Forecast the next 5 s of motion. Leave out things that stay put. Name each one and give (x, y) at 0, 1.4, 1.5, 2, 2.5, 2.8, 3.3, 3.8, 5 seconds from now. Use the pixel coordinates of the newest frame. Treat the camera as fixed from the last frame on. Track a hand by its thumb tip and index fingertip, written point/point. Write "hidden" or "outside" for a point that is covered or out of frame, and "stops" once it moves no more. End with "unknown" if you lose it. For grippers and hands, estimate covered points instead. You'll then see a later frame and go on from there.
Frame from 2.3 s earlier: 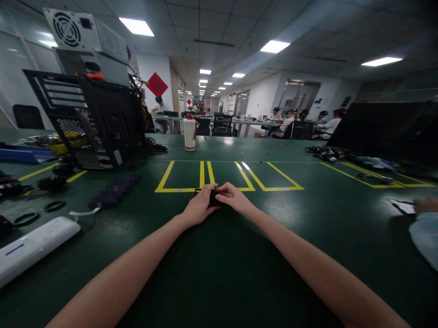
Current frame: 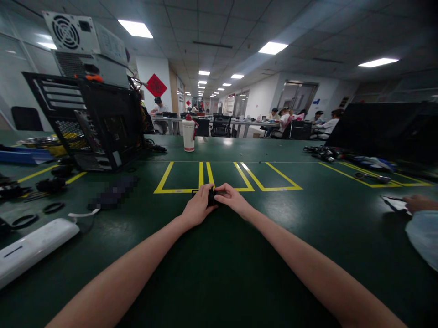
small black plastic housing: (210, 198) (210, 198) (210, 197) (210, 198) (210, 198) (210, 198) (210, 198) (208, 195) (184, 201)
black plastic ring mount: hidden hidden hidden hidden hidden hidden hidden (221, 196) (235, 197)
left hand: (215, 206)/(215, 186) (215, 205)/(215, 186) (215, 205)/(215, 186) (215, 206)/(215, 186) (215, 206)/(215, 187) (215, 206)/(215, 187) (215, 206)/(215, 186) (213, 204)/(211, 184) (189, 210)/(188, 190)
right hand: (216, 198)/(217, 192) (216, 200)/(215, 191) (216, 202)/(217, 192) (216, 200)/(217, 191) (216, 202)/(216, 191) (217, 196)/(216, 187) (217, 197)/(216, 189) (219, 201)/(217, 192) (234, 204)/(238, 189)

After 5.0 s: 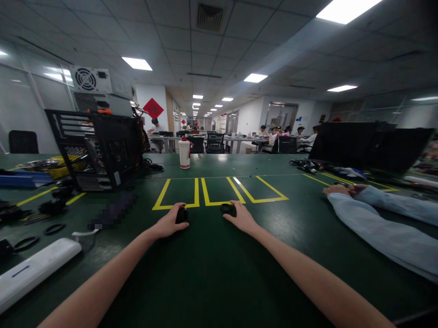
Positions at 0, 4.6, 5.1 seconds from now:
right hand: (227, 216)/(231, 202) (241, 236)/(236, 228) (206, 206)/(205, 204)

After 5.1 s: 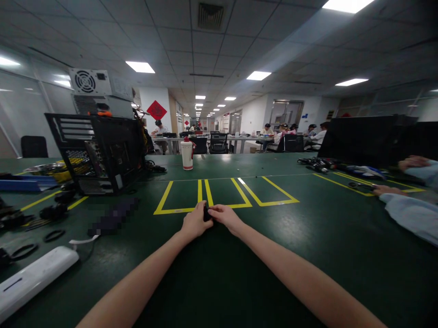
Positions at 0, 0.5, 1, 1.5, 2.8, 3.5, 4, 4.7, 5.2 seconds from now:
small black plastic housing: (207, 213) (207, 218) (208, 222) stops
left hand: (211, 221)/(206, 203) (212, 229)/(210, 206) (213, 233)/(211, 207) stops
right hand: (208, 211)/(207, 209) (212, 219)/(211, 210) stops

